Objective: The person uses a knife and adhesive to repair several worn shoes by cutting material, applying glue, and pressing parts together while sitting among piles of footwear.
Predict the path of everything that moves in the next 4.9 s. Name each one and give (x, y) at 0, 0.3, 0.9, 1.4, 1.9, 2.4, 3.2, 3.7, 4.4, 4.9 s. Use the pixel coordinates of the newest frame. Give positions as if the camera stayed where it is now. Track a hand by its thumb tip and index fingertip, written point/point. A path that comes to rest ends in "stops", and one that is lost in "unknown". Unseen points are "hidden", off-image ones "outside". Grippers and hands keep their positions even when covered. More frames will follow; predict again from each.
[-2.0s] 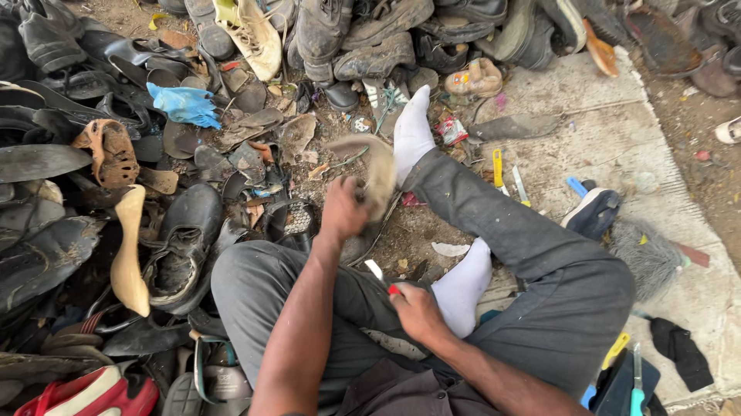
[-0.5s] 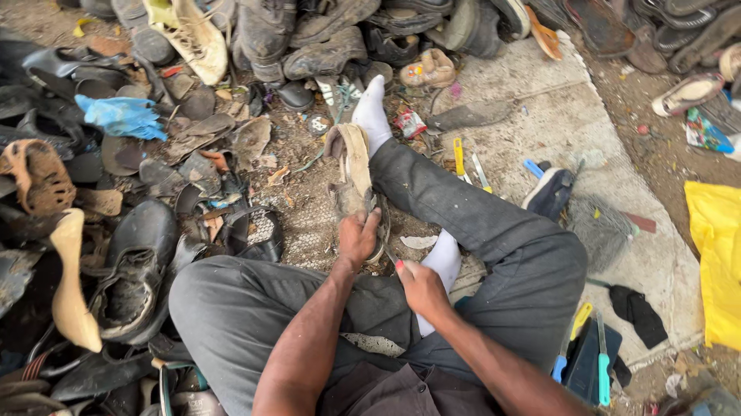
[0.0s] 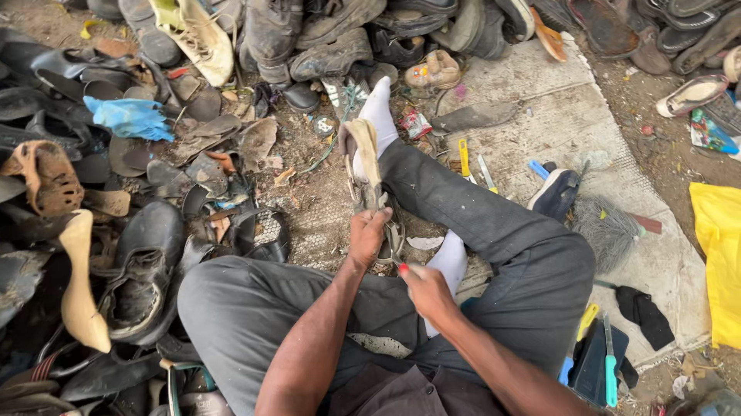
red-handled knife: (399, 265) (394, 283) (385, 258) (403, 246) (373, 192) (361, 186) (362, 210) (364, 215) (348, 231) (352, 239)
beige shoe upper: (365, 173) (362, 176) (366, 180) (319, 212) (328, 223) (335, 224) (326, 225) (333, 230) (321, 246) (303, 273)
tan shoe sole with white rim: (388, 231) (395, 232) (397, 224) (368, 203) stops
left hand: (387, 212)/(380, 230) (375, 206)/(373, 216) (367, 202)/(369, 205) (324, 207)/(310, 199) (350, 202)/(332, 199) (342, 203)/(341, 205) (342, 197)/(335, 201) (331, 204)/(323, 212) (325, 234)/(314, 243) (345, 259)/(333, 270)
right hand: (404, 273)/(400, 283) (392, 298)/(390, 303) (380, 263)/(373, 267) (410, 256)/(404, 257) (386, 193)/(385, 195) (368, 195)/(367, 200) (367, 214)/(368, 216) (371, 227)/(373, 228) (363, 240)/(362, 243) (370, 245)/(376, 248)

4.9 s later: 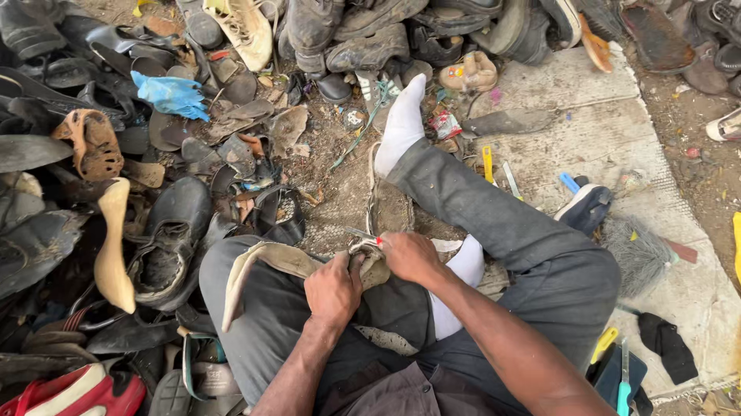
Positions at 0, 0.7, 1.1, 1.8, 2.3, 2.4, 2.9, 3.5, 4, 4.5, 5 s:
red-handled knife: (369, 237) (435, 239) (419, 231) (411, 235) (417, 230) (426, 235) (446, 232) (579, 82) (531, 70) (541, 132) (431, 222)
beige shoe upper: (318, 266) (263, 179) hidden hidden hidden hidden hidden (179, 186) stops
tan shoe sole with white rim: (390, 208) (390, 208) (390, 208) (390, 208) (390, 208) (418, 220) (400, 233) hidden hidden hidden hidden
dirty brown insole: hidden hidden (381, 204) (326, 181) (111, 131) (138, 103) stops
grey-green rubber shoe: (506, 28) (506, 28) (506, 28) (506, 28) (506, 28) (506, 28) (506, 28) (506, 28) (506, 28) (503, 102) (345, 193)
grey sneaker with white-edged sole: (556, 23) (556, 23) (556, 23) (556, 23) (556, 23) (556, 23) (556, 23) (556, 23) (556, 23) (551, 51) (550, 46)
left hand: (360, 256)/(347, 266) (232, 182)/(233, 184) (373, 195)/(349, 168) (314, 189)/(298, 162) (243, 172)/(239, 168) (285, 202)/(283, 202) (352, 217)/(354, 222) (383, 216)/(356, 179) (379, 227)/(352, 181) (378, 220)/(352, 185) (325, 181)/(346, 178)
right hand: (387, 244)/(392, 248) (442, 251)/(444, 250) (426, 234)/(428, 239) (420, 248)/(417, 250) (416, 247)/(427, 244) (419, 249)/(430, 248) (425, 247)/(434, 245) (568, 78)/(560, 81) (549, 30)/(542, 47) (517, 125)/(534, 132) (406, 227)/(420, 201)

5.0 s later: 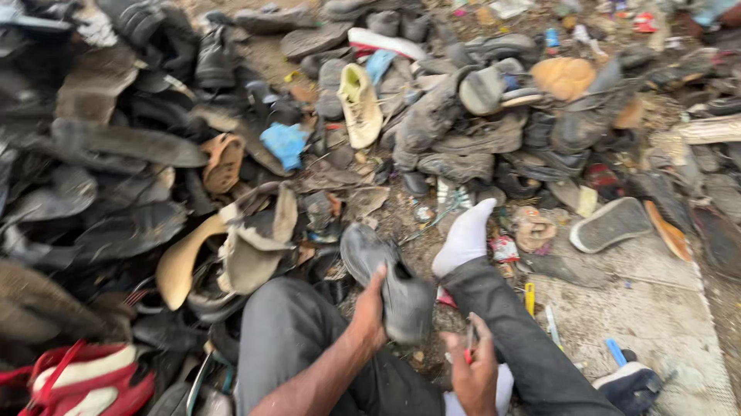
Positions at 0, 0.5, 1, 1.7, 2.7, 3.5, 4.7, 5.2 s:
red-handled knife: (470, 346) (437, 341) (429, 331) (433, 330) (604, 177) (549, 249) (467, 348) (461, 344)
grey-green rubber shoe: (388, 281) (211, 36) (266, 36) stops
dusty dark lace-up shoe: (593, 112) (593, 112) (593, 112) (593, 112) (600, 119) (530, 202) (407, 288) (415, 303)
left hand: (385, 269)/(402, 272) (186, 62)/(219, 76) (300, 170)/(314, 183) (405, 256)/(406, 256) (414, 317)/(417, 260) (414, 327)/(420, 265) (365, 270)/(359, 250) (376, 311)/(382, 290)
right hand: (444, 341)/(464, 320) (428, 337)/(439, 318) (424, 327)/(432, 315) (437, 336)/(440, 328) (574, 164)/(600, 176) (528, 258)/(564, 251) (468, 361)/(459, 365) (464, 359)/(460, 359)

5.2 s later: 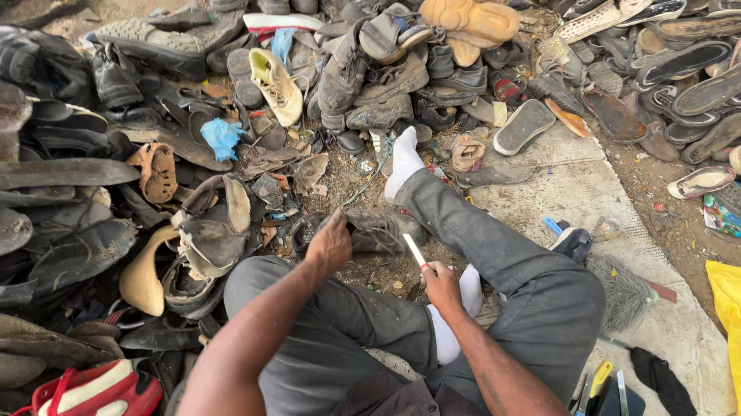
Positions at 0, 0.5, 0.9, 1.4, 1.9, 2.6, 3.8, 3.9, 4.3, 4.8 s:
red-handled knife: (419, 258) (420, 290) (423, 279) (420, 260) (390, 238) (385, 234) (387, 254) (390, 255) (386, 263) (392, 284)
dusty dark lace-up shoe: (368, 235) (395, 222) (388, 216) (378, 214) (385, 215) (382, 207) (383, 214) (384, 213) (383, 217) (389, 219)
left hand: (337, 252)/(338, 233) (371, 249)/(365, 235) (372, 240)/(366, 229) (373, 243)/(370, 242) (371, 242)/(366, 248) (377, 245)/(370, 244) (376, 243)/(370, 243) (376, 244)/(369, 244) (379, 247)/(372, 246) (392, 248)/(385, 248)
right hand: (424, 269)/(422, 271) (431, 300)/(422, 302) (429, 292)/(423, 295) (425, 271)/(426, 269) (404, 247)/(405, 249) (394, 248)/(396, 250) (392, 263)/(394, 262) (392, 263)/(396, 265) (384, 264)/(387, 273) (391, 284)/(392, 289)

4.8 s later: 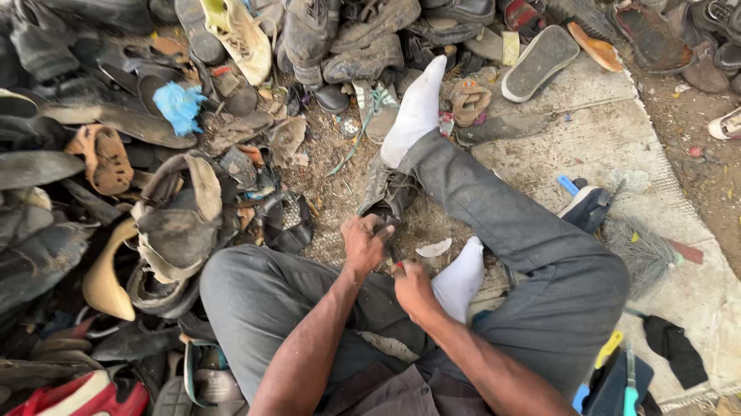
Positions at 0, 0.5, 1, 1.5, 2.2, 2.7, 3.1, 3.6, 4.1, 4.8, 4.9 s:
red-handled knife: (395, 261) (413, 258) (408, 252) (420, 260) (427, 251) (435, 261) (437, 244) (416, 229) (410, 237) (399, 239) (394, 262)
dusty dark lace-up shoe: (386, 196) (409, 199) (418, 199) (432, 203) (449, 208) (441, 201) (371, 236) (364, 225) stops
left hand: (391, 227)/(383, 227) (418, 226)/(414, 229) (429, 216)/(427, 218) (437, 210)/(436, 213) (457, 218)/(459, 214) (434, 232)/(427, 230) (432, 237)/(423, 234) (408, 216)/(407, 210) (409, 209)/(402, 208) (407, 204)/(394, 209) (403, 200)/(389, 210)
right hand: (394, 263)/(395, 267) (413, 268)/(409, 271) (408, 254)/(401, 260) (422, 259)/(416, 268) (428, 259)/(418, 264) (442, 272)/(433, 274) (439, 248)/(436, 256) (417, 233)/(420, 236) (409, 233)/(409, 242) (398, 245)/(397, 249) (396, 259)/(397, 265)

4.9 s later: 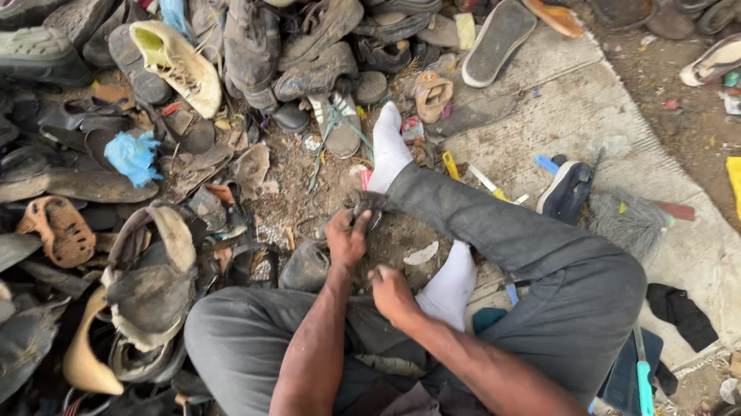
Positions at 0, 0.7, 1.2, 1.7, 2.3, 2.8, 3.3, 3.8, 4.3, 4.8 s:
red-handled knife: (372, 272) (385, 251) (372, 239) (375, 272) (364, 246) (357, 265) (355, 289) (387, 264) (404, 265) (410, 269)
dusty dark lace-up shoe: (328, 245) (350, 221) (344, 229) (343, 230) (337, 232) (340, 223) (344, 215) (353, 210) (366, 220) (370, 220)
left hand: (367, 210)/(355, 222) (377, 230)/(359, 220) (366, 223)/(352, 188) (356, 223)/(349, 217) (349, 217)/(347, 217) (342, 210)/(344, 208) (369, 232)/(337, 203) (381, 224)/(328, 197) (385, 223)/(342, 218) (383, 224)/(349, 220)
right hand: (373, 268)/(375, 274) (383, 250)/(388, 255) (370, 241)/(374, 248) (373, 263)/(378, 268) (362, 243)/(370, 249) (360, 264)/(359, 272) (356, 292)/(357, 296) (389, 260)/(387, 265) (405, 270)/(409, 270) (410, 272)/(415, 281)

